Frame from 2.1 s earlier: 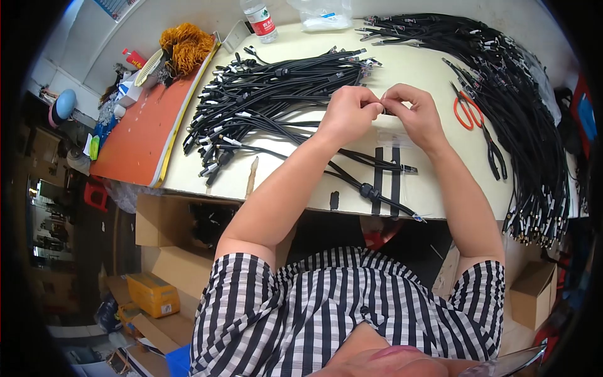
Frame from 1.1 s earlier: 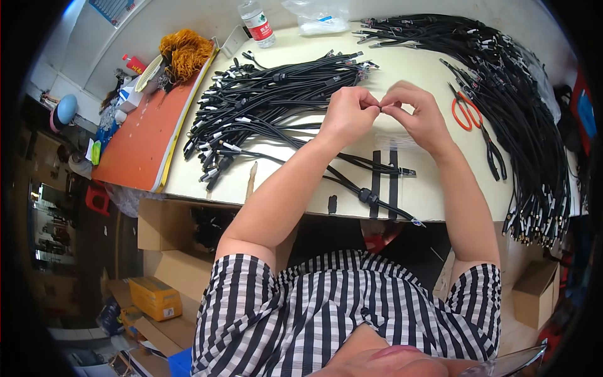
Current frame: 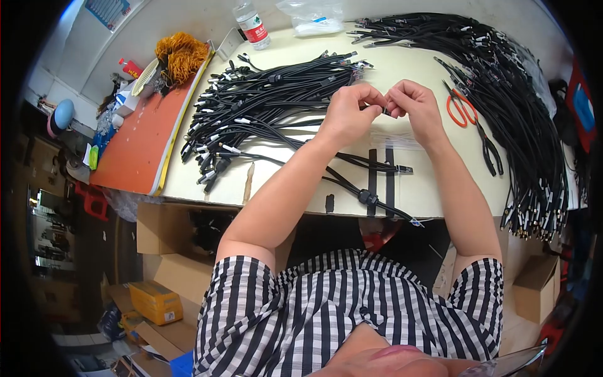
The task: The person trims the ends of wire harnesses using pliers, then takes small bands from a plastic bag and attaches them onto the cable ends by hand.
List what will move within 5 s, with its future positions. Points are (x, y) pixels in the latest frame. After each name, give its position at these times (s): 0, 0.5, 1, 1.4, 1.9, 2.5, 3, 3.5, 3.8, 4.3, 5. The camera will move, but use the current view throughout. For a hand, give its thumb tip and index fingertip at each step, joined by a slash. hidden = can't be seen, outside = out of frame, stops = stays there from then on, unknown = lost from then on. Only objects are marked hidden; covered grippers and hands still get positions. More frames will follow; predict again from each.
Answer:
black cable harness with grommet: (305, 123) (311, 121) (314, 121) (319, 121) (317, 123) (317, 124) (319, 123) (309, 131) (326, 149) (302, 137) (302, 137)
small white zip tie: (385, 107) (388, 107) (390, 109) (392, 108) (391, 111) (390, 108) (394, 112) (392, 152) (393, 172) stops
left hand: (377, 111)/(381, 104) (381, 112)/(385, 104) (382, 113)/(387, 108) (385, 113)/(390, 107) (384, 117)/(389, 111) (388, 118)/(388, 109) (390, 120)/(390, 112) (378, 149)/(385, 144) (370, 189)/(380, 173) (361, 123)/(363, 119) (365, 108)/(362, 107)
right hand: (391, 89)/(389, 98) (391, 88)/(391, 99) (391, 90)/(391, 100) (394, 88)/(394, 98) (392, 92)/(392, 101) (389, 93)/(395, 104) (393, 91)/(400, 107) (404, 118)/(403, 119) (417, 148)/(412, 130) (415, 137)/(417, 127) (418, 127)/(419, 116)

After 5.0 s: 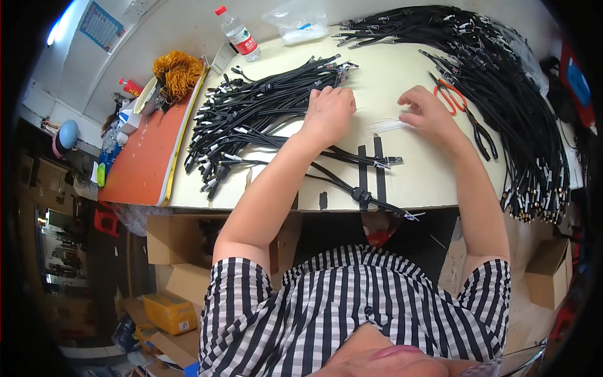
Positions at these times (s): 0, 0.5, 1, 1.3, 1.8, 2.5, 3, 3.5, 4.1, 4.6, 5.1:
small white zip tie: (390, 122) (377, 69) (382, 72) (362, 84) (361, 85) (359, 84) (361, 88) (361, 87) (363, 89) (363, 89) (369, 99)
left hand: (350, 107)/(348, 107) (348, 78)/(348, 77) (365, 94)/(364, 84) (353, 84)/(353, 79) (358, 83)/(354, 77) (355, 83)/(355, 78) (357, 83)/(356, 77) (360, 85)/(361, 79) (361, 86)/(358, 82) (361, 87)/(359, 84) (350, 92)/(351, 84)
right hand: (404, 119)/(404, 109) (375, 69)/(372, 69) (380, 74)/(374, 77) (375, 83)/(371, 82) (368, 91)/(369, 94) (361, 93)/(362, 94) (364, 92)/(368, 97) (366, 91)/(369, 96) (367, 87)/(371, 94) (366, 86)/(364, 90) (371, 84)/(373, 85)

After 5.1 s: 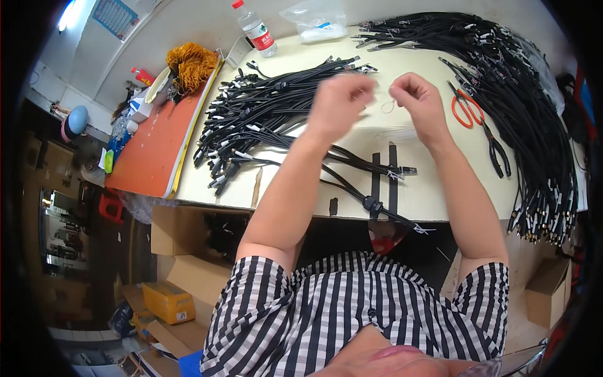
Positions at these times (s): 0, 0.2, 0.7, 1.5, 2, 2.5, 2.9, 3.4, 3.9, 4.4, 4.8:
black cable harness with grommet: (287, 119) (287, 119) (280, 125) (299, 123) (298, 123) (299, 121) (305, 121) stops
left hand: (369, 97)/(371, 89) (334, 99)/(336, 88) (354, 104)/(354, 106) (378, 103)/(379, 105) (379, 98)/(379, 90) (377, 95)/(379, 93) (383, 98)/(384, 93) (380, 98)/(377, 94) stops
right hand: (391, 90)/(392, 92) (399, 83)/(399, 84) (377, 110)/(370, 91) (395, 96)/(388, 92) (397, 96)/(390, 91) (392, 98)/(387, 93) (394, 99)/(390, 94) (394, 99)/(390, 91) (391, 101)/(388, 95) stops

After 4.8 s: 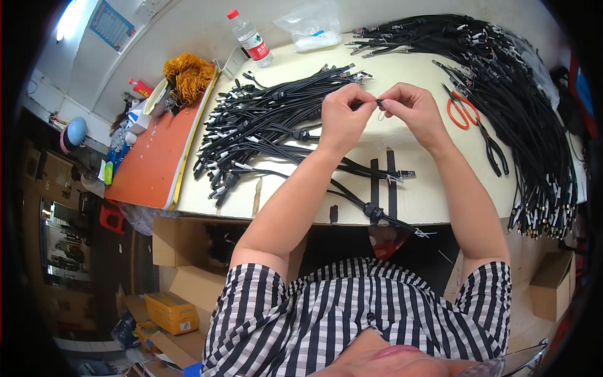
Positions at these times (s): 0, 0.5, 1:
small white zip tie: (381, 114) (389, 94) (395, 95)
left hand: (373, 102)/(372, 102) (364, 98)/(360, 95) (367, 101)/(363, 97)
right hand: (384, 104)/(382, 101) (401, 90)/(397, 83) (405, 90)/(402, 86)

